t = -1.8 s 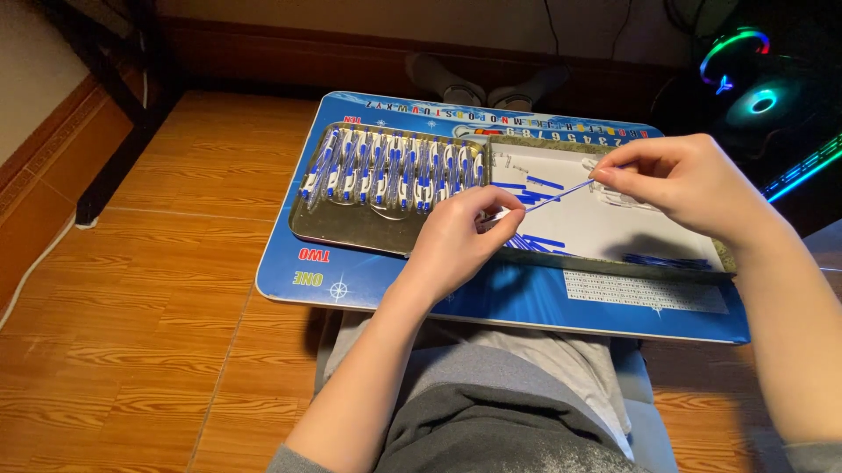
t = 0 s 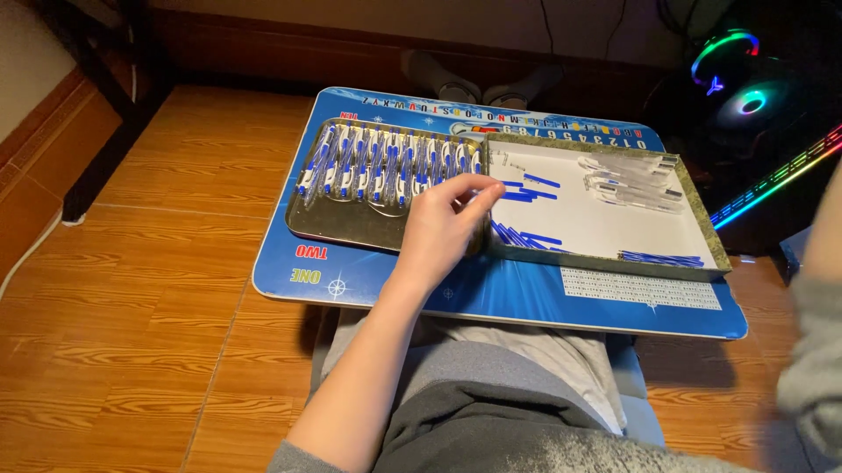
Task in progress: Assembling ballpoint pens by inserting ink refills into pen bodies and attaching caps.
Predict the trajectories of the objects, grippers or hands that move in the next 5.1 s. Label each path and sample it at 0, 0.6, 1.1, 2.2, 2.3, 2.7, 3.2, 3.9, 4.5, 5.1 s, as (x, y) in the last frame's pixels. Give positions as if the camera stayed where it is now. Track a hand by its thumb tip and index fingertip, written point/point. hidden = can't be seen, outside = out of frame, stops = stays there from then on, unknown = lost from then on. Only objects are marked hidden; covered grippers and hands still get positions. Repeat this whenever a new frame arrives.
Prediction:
clear pen body with white clip: (463, 205) (457, 199) (458, 199) (472, 202) (471, 202) (471, 201) (471, 201) (351, 138) hidden hidden
left hand: (499, 191)/(500, 184) (483, 186)/(486, 180) (484, 189)/(487, 182) (506, 188)/(509, 181) (508, 189)/(510, 181) (507, 189)/(506, 181) (511, 189)/(510, 181) (352, 146)/(348, 132) (362, 170)/(361, 166) (377, 158)/(368, 163)

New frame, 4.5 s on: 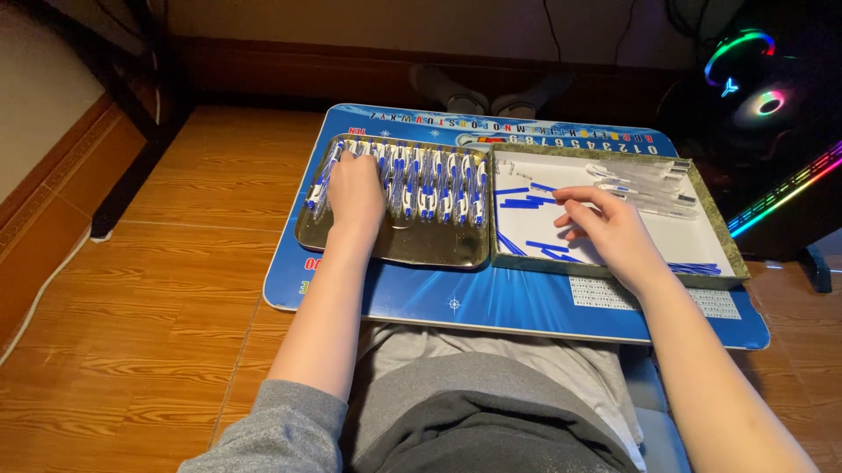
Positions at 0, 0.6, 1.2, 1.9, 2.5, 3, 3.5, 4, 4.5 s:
clear pen body with white clip: hidden hidden (637, 208) (641, 220) (489, 177) (492, 180) (491, 181) (469, 186) (488, 185)
left hand: (370, 182)/(369, 178) (383, 170)/(375, 174) (394, 174)/(387, 160) (430, 191)/(436, 181) (477, 193)/(478, 178) (485, 198)/(485, 181) (483, 197)/(482, 181) (467, 203)/(478, 149) (487, 192)/(492, 157)
right hand: (569, 205)/(556, 196) (600, 209)/(592, 199) (636, 221)/(634, 204) (628, 211)/(632, 212) (507, 175)/(507, 169) (509, 174)/(518, 182) (513, 172)/(517, 170) (540, 134)/(528, 140) (497, 153)/(491, 158)

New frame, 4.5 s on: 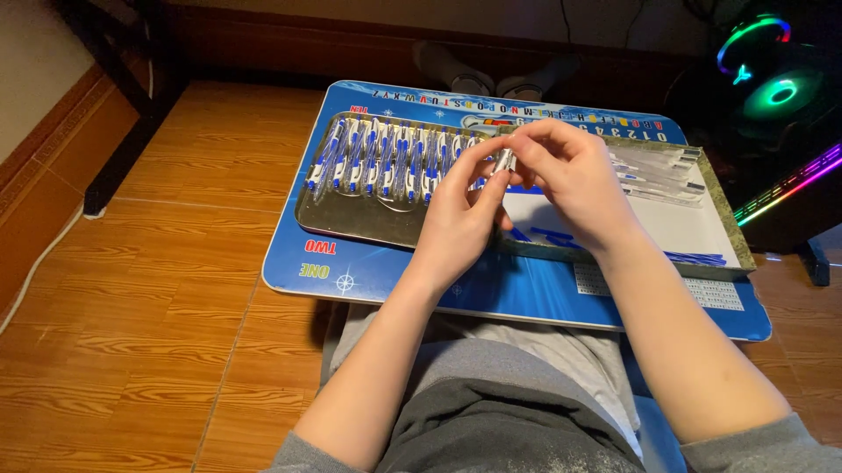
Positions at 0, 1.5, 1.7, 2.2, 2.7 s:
clear pen body with white clip: (503, 168) (495, 171) (493, 173) (493, 202) (509, 214)
thin blue ink refill: hidden (669, 257) (670, 257) (605, 206) (564, 201)
left hand: (502, 175)/(508, 138) (504, 176)/(509, 146) (501, 175)/(507, 148) (530, 191)/(528, 193) (538, 209)/(541, 208)
right hand: (514, 134)/(506, 139) (664, 262)/(662, 267) (664, 258)/(659, 263) (602, 214)/(590, 216) (579, 207)/(560, 206)

